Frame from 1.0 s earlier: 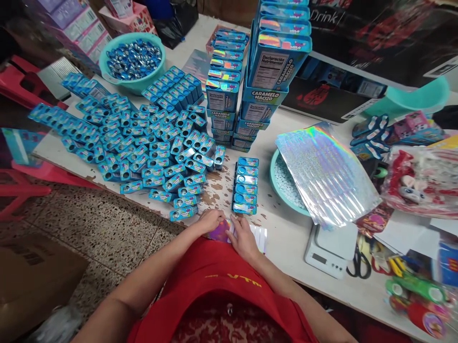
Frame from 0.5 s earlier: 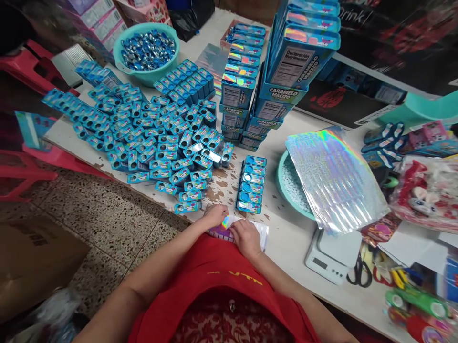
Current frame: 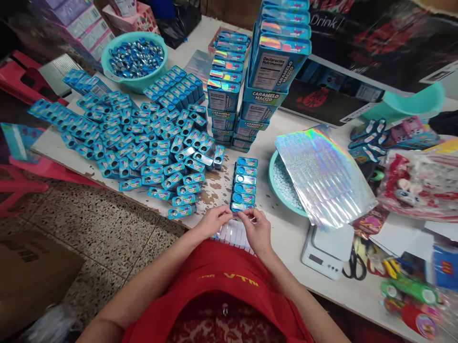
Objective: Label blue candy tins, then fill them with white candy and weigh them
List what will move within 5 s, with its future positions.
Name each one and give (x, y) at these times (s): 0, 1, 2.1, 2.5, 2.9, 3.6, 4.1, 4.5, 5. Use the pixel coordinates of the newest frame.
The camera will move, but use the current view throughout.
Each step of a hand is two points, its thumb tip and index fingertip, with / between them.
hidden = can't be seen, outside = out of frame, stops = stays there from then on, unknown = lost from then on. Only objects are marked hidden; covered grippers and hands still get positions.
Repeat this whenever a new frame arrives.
left hand: (232, 216)/(231, 219) (222, 203)/(224, 203) (216, 210)/(219, 213) (230, 210)/(228, 216) (234, 185)/(236, 183) (235, 185)/(235, 186) (221, 201)/(225, 196) (211, 219)/(213, 216) (211, 216)/(215, 210)
right hand: (241, 211)/(241, 214) (256, 198)/(258, 197) (224, 227)/(223, 229) (240, 206)/(239, 208) (247, 186)/(247, 187) (247, 186)/(252, 187) (253, 189)/(254, 187) (222, 226)/(218, 219) (217, 231)/(216, 226)

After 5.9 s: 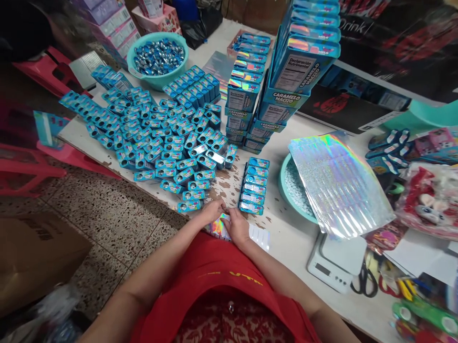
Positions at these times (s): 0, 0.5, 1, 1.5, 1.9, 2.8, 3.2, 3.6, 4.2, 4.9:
left hand: (219, 210)/(224, 209) (217, 210)/(224, 208) (218, 209)/(224, 208) (238, 201)/(235, 204) (241, 176)/(243, 173) (227, 202)/(229, 200) (214, 213)/(220, 211) (214, 203)/(217, 205) (216, 200)/(218, 206) (248, 187)/(245, 193)
right hand: (224, 217)/(224, 211) (224, 218)/(223, 218) (226, 223)/(225, 225) (250, 201)/(250, 206) (258, 179)/(257, 181) (263, 187)/(262, 181) (224, 220)/(220, 212) (216, 221)/(216, 213) (213, 223)/(218, 220) (260, 188)/(257, 190)

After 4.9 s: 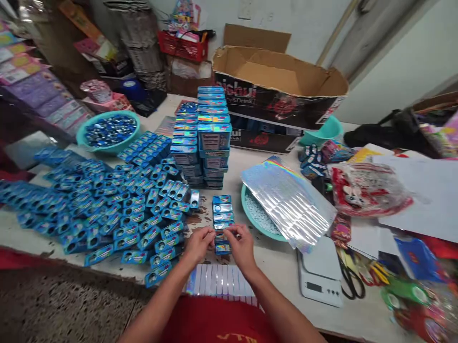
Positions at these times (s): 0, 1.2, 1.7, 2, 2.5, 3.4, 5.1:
row of six blue candy tins: (223, 223) (223, 223) (223, 223) (223, 223) (223, 223) (223, 223) (211, 240)
left hand: (216, 231)/(216, 237) (209, 225)/(211, 219) (191, 271)/(197, 266) (190, 272)/(194, 260) (190, 268)/(195, 259) (213, 200)/(212, 199) (197, 234)/(201, 221)
right hand: (226, 229)/(225, 231) (231, 206)/(230, 203) (202, 274)/(196, 269) (200, 275)/(192, 269) (197, 282)/(197, 283) (223, 198)/(224, 200) unknown

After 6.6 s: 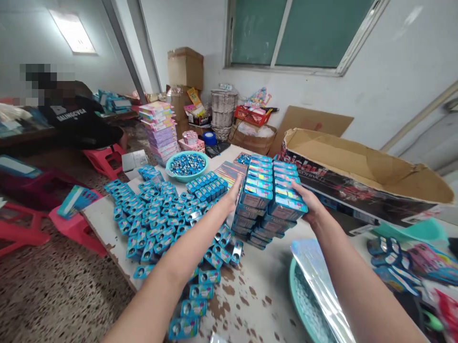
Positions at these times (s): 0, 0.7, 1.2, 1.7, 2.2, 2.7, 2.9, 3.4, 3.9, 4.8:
left hand: (240, 173)/(252, 179) outside outside outside outside outside outside/(285, 337) (283, 342)/outside (269, 332)/(266, 330) (253, 316)/(247, 325)
right hand: (290, 177)/(282, 179) outside outside outside outside outside outside outside (285, 338)/outside (269, 330)/(269, 337)

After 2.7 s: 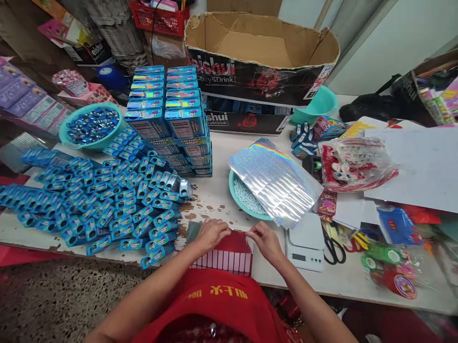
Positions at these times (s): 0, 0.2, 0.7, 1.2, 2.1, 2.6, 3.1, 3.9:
holographic label sheet: (220, 249) (220, 249) (219, 251) (218, 253) (215, 255) (216, 255) (217, 255) (216, 272)
left hand: (230, 231)/(230, 233) (226, 230)/(229, 225) (225, 229)/(222, 234) (216, 229)/(216, 229) (201, 227)/(200, 234) (200, 230)/(201, 232) (192, 228)/(192, 232) (188, 250)/(187, 251)
right hand: (247, 229)/(251, 237) (247, 228)/(251, 236) (244, 227)/(246, 230) (227, 226)/(227, 232) (216, 228)/(218, 231) (209, 229)/(211, 233) (209, 228)/(211, 232) (209, 247)/(212, 252)

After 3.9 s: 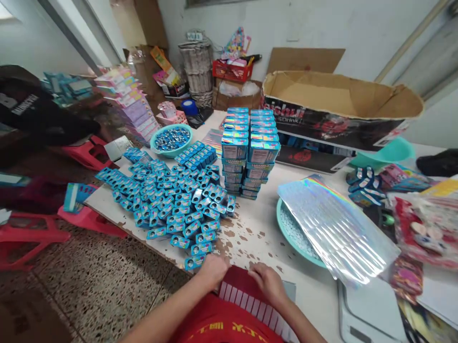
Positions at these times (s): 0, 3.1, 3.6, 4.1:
row of six blue candy tins: (201, 158) (190, 138) (185, 146) (189, 150)
left hand: (228, 265)/(225, 266) (183, 143)/(184, 146) (166, 144)/(171, 150) (167, 152)/(182, 154)

